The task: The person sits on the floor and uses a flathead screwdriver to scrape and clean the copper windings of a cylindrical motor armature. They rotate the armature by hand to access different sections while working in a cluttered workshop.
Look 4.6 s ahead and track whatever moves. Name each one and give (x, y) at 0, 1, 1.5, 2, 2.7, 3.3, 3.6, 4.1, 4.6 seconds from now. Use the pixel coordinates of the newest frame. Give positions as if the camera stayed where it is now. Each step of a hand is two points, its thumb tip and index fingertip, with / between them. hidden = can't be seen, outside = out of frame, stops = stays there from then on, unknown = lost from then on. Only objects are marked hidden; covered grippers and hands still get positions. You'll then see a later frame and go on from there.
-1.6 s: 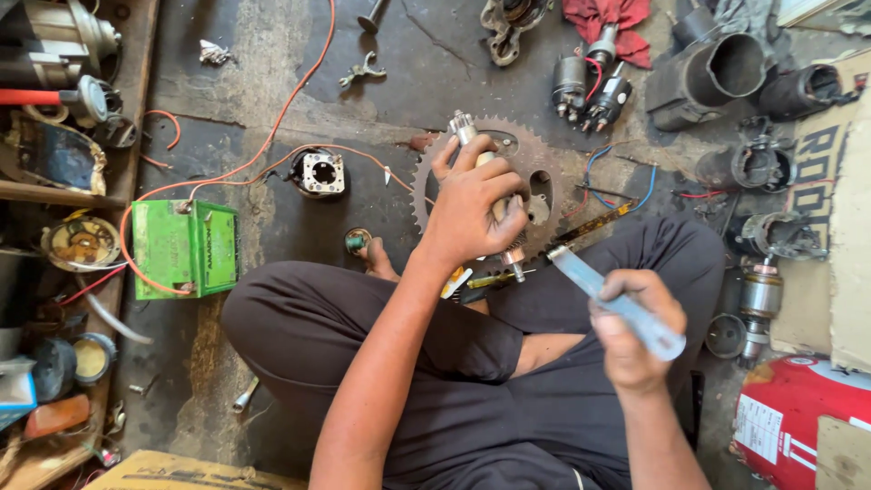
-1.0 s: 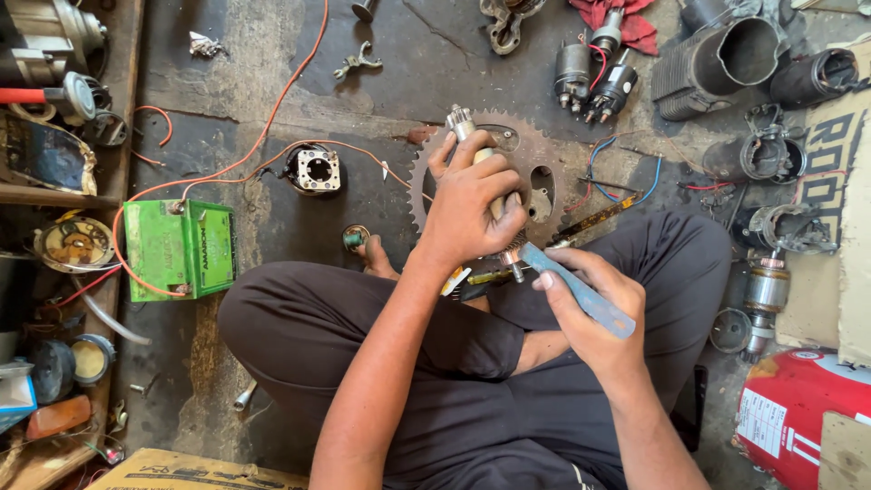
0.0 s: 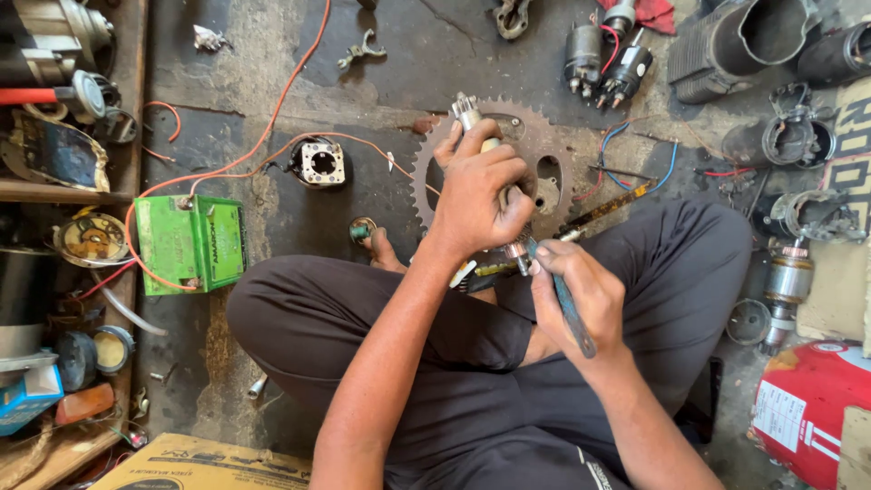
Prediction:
flat blue metal scraper blade: (563, 297) (570, 298) (569, 287) (570, 286) (565, 296) (561, 294) (539, 311) (592, 280) (564, 294)
right hand: (537, 262)/(546, 259) (539, 266)/(551, 263) (542, 255)/(554, 252) (539, 251)/(547, 248) (540, 259)/(549, 256) (538, 260)/(548, 257) (512, 286)/(518, 280) (566, 272)/(564, 250) (548, 282)/(552, 255)

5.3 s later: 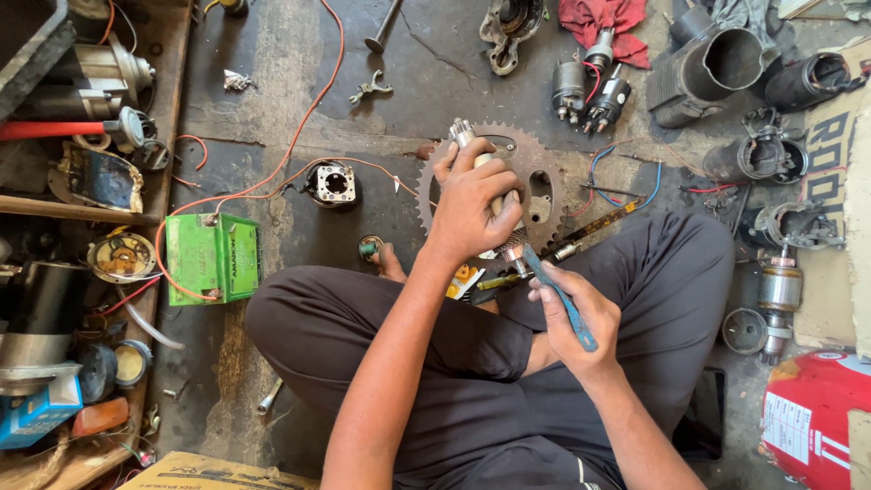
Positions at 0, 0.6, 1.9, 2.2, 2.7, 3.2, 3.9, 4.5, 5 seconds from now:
flat blue metal scraper blade: (561, 297) (551, 298) (549, 294) (565, 325) (589, 300) (557, 297) (567, 319) (567, 287) (574, 294)
right hand: (544, 290)/(545, 266) (537, 281)/(543, 267) (533, 281)/(541, 268) (543, 323)/(535, 306) (570, 295)/(586, 260) (540, 284)/(545, 265) (551, 305)/(554, 293) (552, 289)/(554, 266) (551, 285)/(553, 259)

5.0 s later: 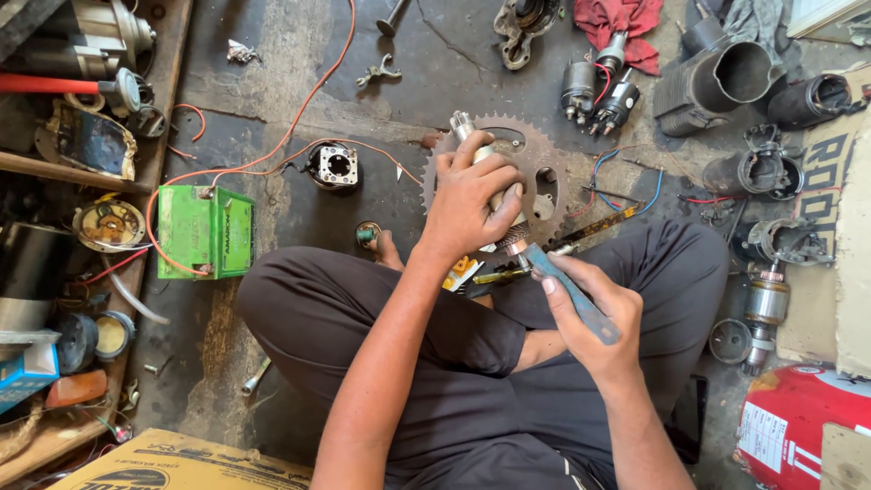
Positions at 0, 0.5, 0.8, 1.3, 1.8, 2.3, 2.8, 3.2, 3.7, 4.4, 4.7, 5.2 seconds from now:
flat blue metal scraper blade: (573, 293) (570, 287) (577, 279) (582, 273) (580, 275) (577, 282) (577, 281) (579, 271) stops
right hand: (550, 282)/(555, 257) (547, 276)/(549, 252) (538, 254)/(545, 232) (540, 247)/(542, 238) (539, 250)/(542, 245) (538, 249)/(537, 248) (538, 246)/(541, 241) stops

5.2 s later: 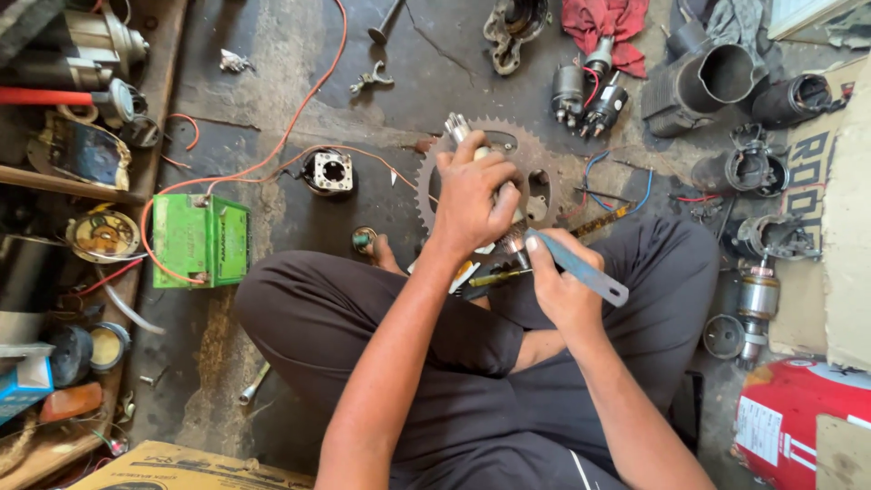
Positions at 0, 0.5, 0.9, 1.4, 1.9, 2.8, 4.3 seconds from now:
flat blue metal scraper blade: (577, 267) (577, 275) (576, 269) (578, 274) (574, 287) (631, 321) (551, 280)
right hand: (534, 242)/(534, 241) (534, 245)/(534, 241) (534, 244)/(534, 243) (534, 245)/(534, 242) (535, 248)/(535, 243) (592, 307)/(598, 281) (541, 282)/(548, 247)

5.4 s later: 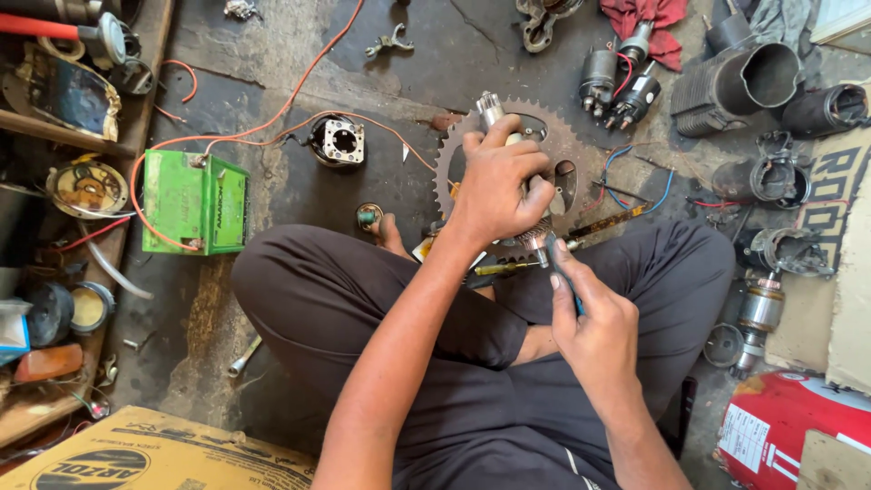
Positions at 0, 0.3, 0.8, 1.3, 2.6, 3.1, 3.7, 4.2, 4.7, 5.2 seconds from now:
flat blue metal scraper blade: (566, 278) (570, 318) (568, 275) (567, 276) (566, 271) (568, 266) (568, 264) (564, 263) (567, 270) (565, 276)
right hand: (559, 277)/(560, 245) (563, 319)/(563, 283) (561, 281)/(569, 252) (562, 280)/(570, 245) (555, 270)/(558, 238) (559, 268)/(560, 236) (560, 267)/(562, 235) (553, 265)/(558, 237) (556, 272)/(558, 240) (552, 273)/(557, 242)

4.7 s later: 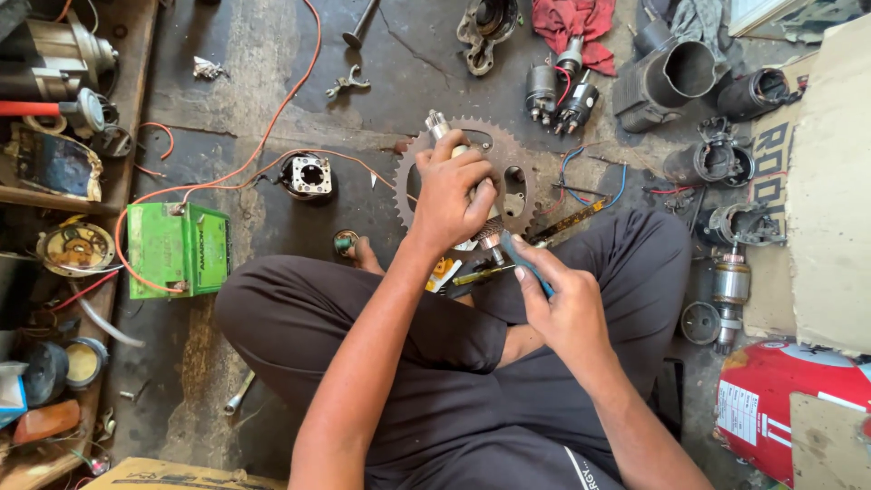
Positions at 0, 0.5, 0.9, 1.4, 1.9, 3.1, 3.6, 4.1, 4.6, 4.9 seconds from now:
flat blue metal scraper blade: (529, 267) (527, 271) (525, 268) (523, 273) (519, 271) (544, 279) (534, 269) (518, 257) (525, 258) (527, 253)
right hand: (520, 270)/(518, 240) (515, 271)/(515, 241) (514, 272)/(512, 240) (514, 274)/(514, 242) (510, 272)/(513, 243) (540, 281)/(547, 254) (530, 268)/(526, 241) (527, 271)/(514, 248) (529, 265)/(519, 242) (527, 258)/(519, 237)

